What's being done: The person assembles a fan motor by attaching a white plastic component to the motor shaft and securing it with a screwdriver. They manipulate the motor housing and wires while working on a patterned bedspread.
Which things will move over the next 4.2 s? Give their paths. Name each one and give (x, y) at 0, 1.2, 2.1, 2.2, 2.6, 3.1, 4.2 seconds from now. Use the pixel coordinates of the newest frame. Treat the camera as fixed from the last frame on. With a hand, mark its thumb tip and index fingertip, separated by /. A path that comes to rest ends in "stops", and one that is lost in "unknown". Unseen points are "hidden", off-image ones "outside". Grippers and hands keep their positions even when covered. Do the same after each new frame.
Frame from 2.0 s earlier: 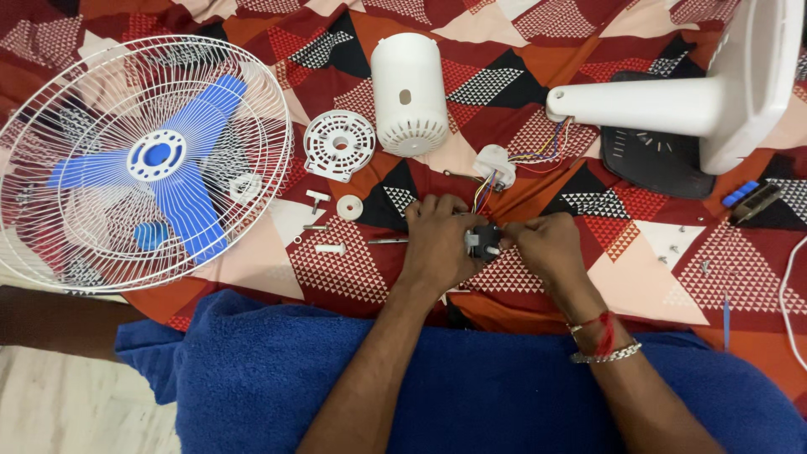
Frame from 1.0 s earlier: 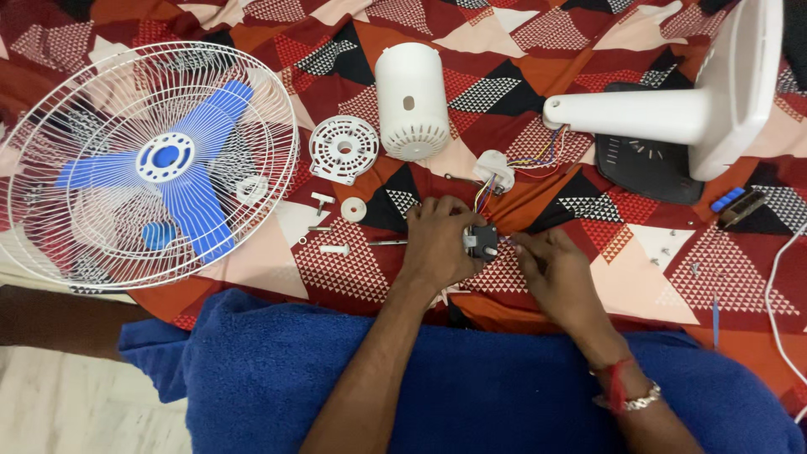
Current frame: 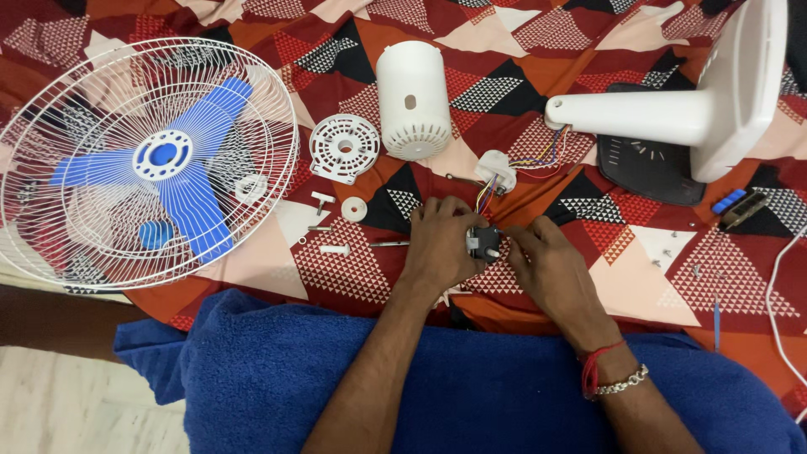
metal fan motor with black gearbox: (478, 242) (479, 243) (477, 241) (478, 242) (474, 242) (473, 243) (457, 248)
blue pry tool: hidden hidden hidden (552, 226) (582, 251) (623, 286) (623, 286)
left hand: (481, 267)/(482, 227) (484, 263)/(485, 226) (480, 266)/(483, 226) (479, 267)/(484, 226) (478, 268)/(482, 227) (476, 269)/(479, 228) (434, 286)/(439, 198)
right hand: (512, 250)/(505, 229) (514, 252)/(516, 247) (531, 245)/(535, 237) (568, 233)/(570, 228) (633, 267)/(635, 251) (657, 265)/(674, 256) (489, 265)/(496, 231)

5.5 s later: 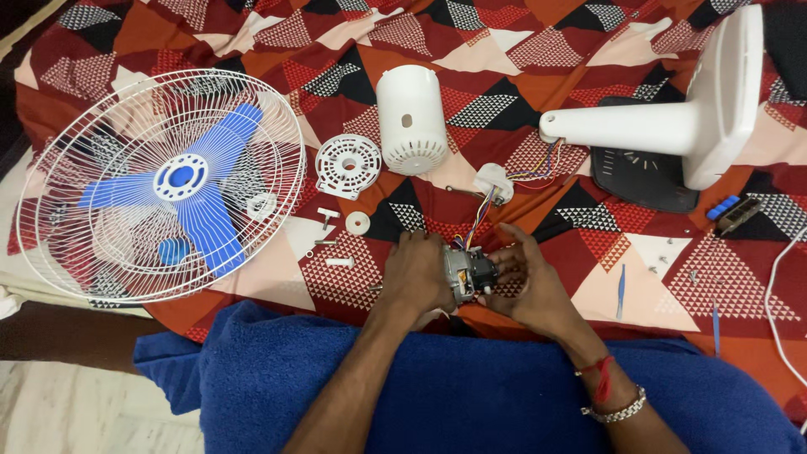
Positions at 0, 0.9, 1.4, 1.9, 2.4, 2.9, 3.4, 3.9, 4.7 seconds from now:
metal fan motor with black gearbox: (464, 272) (476, 237) (488, 241) (479, 253) (473, 264) (469, 268) (466, 261) stops
left hand: (450, 311)/(440, 253) (449, 257)/(456, 207) (455, 251)/(474, 217) (473, 279)/(460, 200) (447, 289)/(446, 233) (457, 300)/(445, 244) (468, 300)/(439, 221) (475, 282)/(464, 215) (462, 285)/(461, 225)
right hand: (481, 300)/(501, 225) (502, 261)/(501, 256) (504, 264)/(508, 227) (495, 280)/(499, 231) (495, 289)/(487, 240) (490, 290)/(485, 239) (634, 226)/(644, 226) (688, 219)/(691, 236) (761, 237)/(778, 233)

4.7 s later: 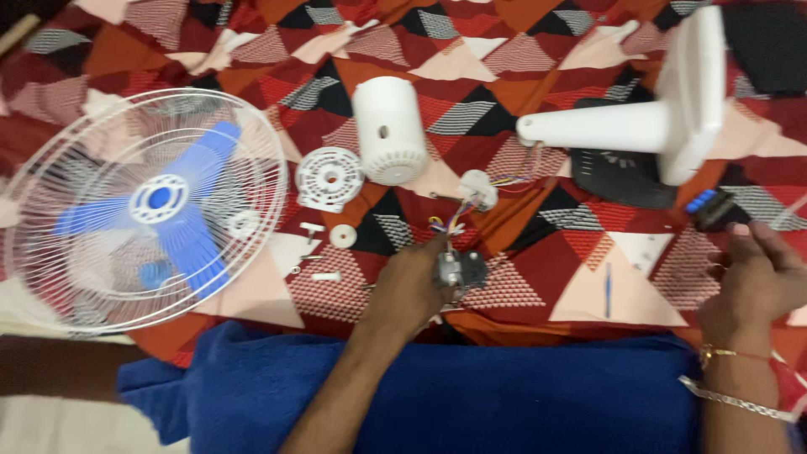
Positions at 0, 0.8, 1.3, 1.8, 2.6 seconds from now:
metal fan motor with black gearbox: (455, 270) (435, 283) stops
round white plastic gear: (343, 236) (343, 236) (349, 239) (380, 217) (483, 268)
left hand: (450, 294)/(446, 233) (333, 245)/(323, 223) (341, 252)/(349, 231) (390, 230)/(379, 188) (488, 292)/(491, 224)
right hand: (738, 232)/(753, 227) (559, 233)/(565, 238) (525, 244)/(536, 245) (544, 234)/(551, 237) (502, 274)/(493, 257)

